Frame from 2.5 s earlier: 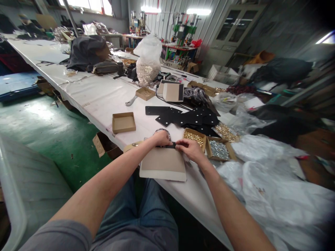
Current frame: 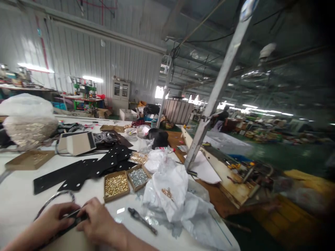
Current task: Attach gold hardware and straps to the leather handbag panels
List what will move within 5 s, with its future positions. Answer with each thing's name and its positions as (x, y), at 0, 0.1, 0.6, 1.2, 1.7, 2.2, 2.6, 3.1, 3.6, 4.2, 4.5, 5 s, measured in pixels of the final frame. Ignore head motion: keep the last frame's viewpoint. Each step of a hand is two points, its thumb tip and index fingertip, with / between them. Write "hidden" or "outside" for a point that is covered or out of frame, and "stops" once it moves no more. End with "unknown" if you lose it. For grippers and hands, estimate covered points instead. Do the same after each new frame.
beige handbag panel with black trim and ring handle: (68, 241) outside outside outside outside outside outside outside outside outside outside outside
left hand: (78, 220)/(85, 214) (75, 220)/(81, 214) (54, 241)/(65, 218) (53, 241)/(65, 219) (57, 240)/(69, 220) (57, 242)/(70, 220) (57, 241)/(70, 220) (57, 242)/(70, 220) (58, 241)/(69, 221) (57, 244)/(69, 224) stops
right hand: (76, 233)/(79, 217) (77, 229)/(76, 219) (63, 234)/(60, 230) (60, 239)/(57, 233) (65, 234)/(65, 229) (61, 243)/(64, 233) (63, 240)/(67, 227) (67, 240)/(64, 236) (67, 241)/(64, 232) (70, 238)/(66, 231) (70, 239)/(65, 232) (69, 239)/(67, 230)

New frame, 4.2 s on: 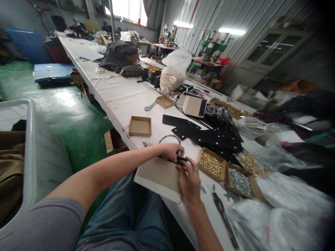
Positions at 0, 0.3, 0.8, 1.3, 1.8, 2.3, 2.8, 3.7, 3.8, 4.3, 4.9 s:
left hand: (174, 162)/(180, 158) (174, 162)/(180, 158) (174, 163)/(181, 159) (176, 164)/(180, 159) (175, 164)/(180, 159) (174, 163)/(180, 159) (175, 162)/(179, 156) (173, 157)/(175, 152) (173, 158)/(176, 152) (172, 157)/(174, 150) (173, 160)/(172, 152)
right hand: (181, 167)/(181, 161) (181, 168)/(180, 162) (181, 167)/(182, 161) (181, 168)/(179, 161) (181, 167)/(179, 162) (181, 162)/(184, 159) (180, 161)/(180, 156) (177, 160)/(178, 155) (177, 160)/(177, 155) (176, 160)/(174, 152) (175, 160)/(173, 155)

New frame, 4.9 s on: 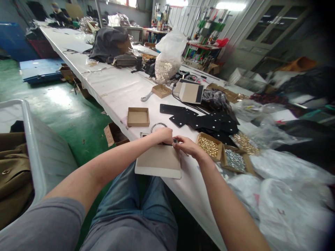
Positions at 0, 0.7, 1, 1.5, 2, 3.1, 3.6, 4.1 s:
dark metal pliers: (217, 183) (217, 183) (217, 183) (217, 183) (222, 180) (173, 135) (165, 130) (167, 125)
right hand: (173, 145)/(171, 141) (172, 146)/(172, 143) (172, 145)/(172, 140) (209, 150)/(209, 146) (217, 179)/(219, 180) (188, 134)/(182, 147) (182, 127)/(177, 139) (181, 110)/(182, 122)

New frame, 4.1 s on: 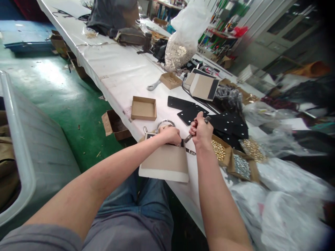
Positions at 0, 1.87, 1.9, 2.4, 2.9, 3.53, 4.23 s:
beige handbag panel with black trim and ring handle: hidden (164, 160) (164, 160) (163, 157) (173, 158) (178, 162) (184, 166)
dark metal pliers: (195, 131) (200, 130) (196, 133) (190, 143) (195, 140) (212, 151) (188, 152)
tan strap with metal clasp: (143, 134) (143, 134) (143, 134) (139, 144) (139, 147) (152, 139) (166, 137)
right hand: (200, 108)/(198, 121) (187, 126)/(190, 130) (185, 130)/(189, 134) (177, 144)/(185, 148) (183, 141)/(188, 144) (199, 136)/(196, 150) (188, 137)/(187, 153)

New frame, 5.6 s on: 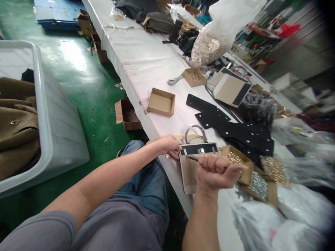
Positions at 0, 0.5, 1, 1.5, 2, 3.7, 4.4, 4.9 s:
dark metal pliers: (209, 162) (198, 142) (200, 147) (202, 154) (201, 149) (203, 158) (200, 160) (211, 157)
right hand: (245, 163)/(221, 173) (200, 122)/(200, 139) unknown

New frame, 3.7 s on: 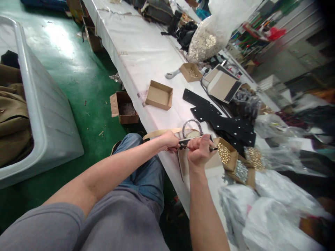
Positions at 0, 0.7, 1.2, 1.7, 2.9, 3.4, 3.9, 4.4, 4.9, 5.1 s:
beige handbag panel with black trim and ring handle: hidden hidden (194, 158) (202, 157) hidden hidden (205, 159) (199, 159) (194, 159) (195, 159)
dark metal pliers: (198, 147) (195, 148) (205, 146) (196, 150) hidden (219, 197) stops
tan strap with metal clasp: hidden hidden (155, 133) (159, 132) hidden hidden (190, 148) (164, 141) (165, 143) (162, 142)
right hand: (211, 134)/(203, 149) (202, 135)/(195, 151) (216, 130)/(207, 148) (199, 135)/(191, 149) unknown

